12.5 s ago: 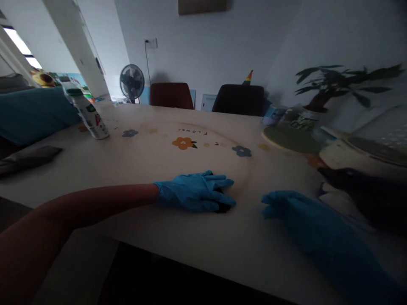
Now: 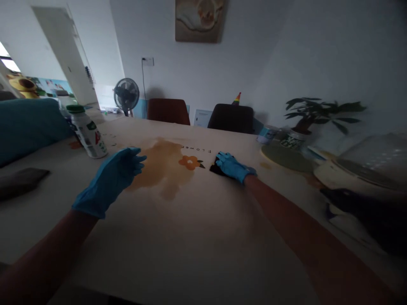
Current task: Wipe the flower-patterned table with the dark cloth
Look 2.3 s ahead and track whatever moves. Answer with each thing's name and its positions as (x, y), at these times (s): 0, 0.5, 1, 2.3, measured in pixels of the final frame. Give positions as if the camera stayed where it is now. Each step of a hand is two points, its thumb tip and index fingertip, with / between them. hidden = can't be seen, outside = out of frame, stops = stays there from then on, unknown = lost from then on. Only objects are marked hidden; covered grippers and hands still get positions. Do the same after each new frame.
dark cloth: (218, 168) (205, 154) (208, 177) hidden
left hand: (129, 152)/(136, 152) (128, 151)/(138, 151) (129, 153)/(137, 154) (95, 137)/(103, 133)
right hand: (216, 162)/(213, 157) (204, 150)/(207, 149) (201, 179)/(202, 168) (85, 217)/(80, 213)

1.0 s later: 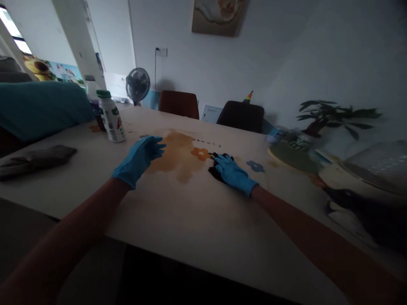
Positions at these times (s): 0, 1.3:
left hand: (150, 139)/(158, 140) (123, 121)/(131, 118)
right hand: (210, 171)/(211, 160) (110, 192)/(105, 188)

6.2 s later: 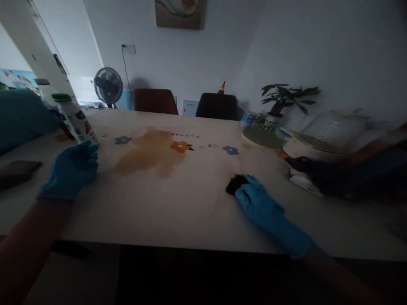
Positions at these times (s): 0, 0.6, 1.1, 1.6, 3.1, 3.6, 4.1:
dark cloth: (236, 184) (208, 150) (204, 149) (232, 191) (200, 143) (202, 178) (210, 194)
right hand: (237, 191)/(234, 190) (212, 153)/(207, 151) (206, 152)/(201, 148) (235, 194)/(223, 186) (201, 144)/(199, 144) (207, 178)/(196, 171) unknown

